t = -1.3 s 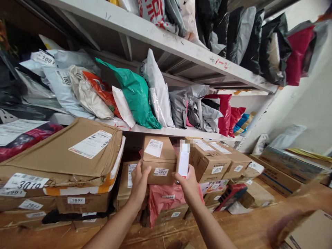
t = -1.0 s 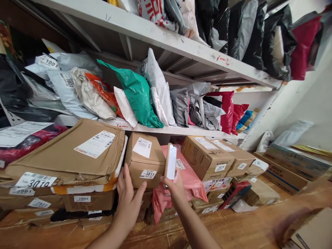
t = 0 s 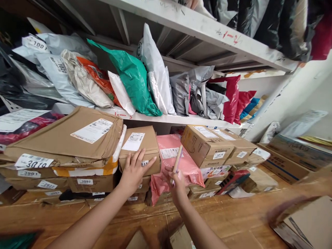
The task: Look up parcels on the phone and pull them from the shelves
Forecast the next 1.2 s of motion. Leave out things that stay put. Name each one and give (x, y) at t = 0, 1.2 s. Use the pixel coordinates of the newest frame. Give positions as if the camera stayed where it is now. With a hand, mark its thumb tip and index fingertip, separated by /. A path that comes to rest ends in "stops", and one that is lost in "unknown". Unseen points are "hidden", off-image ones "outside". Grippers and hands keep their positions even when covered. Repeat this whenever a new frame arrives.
small cardboard box labeled 3011: (139, 149) (137, 159)
left hand: (139, 171)/(155, 156) (144, 181)/(163, 173)

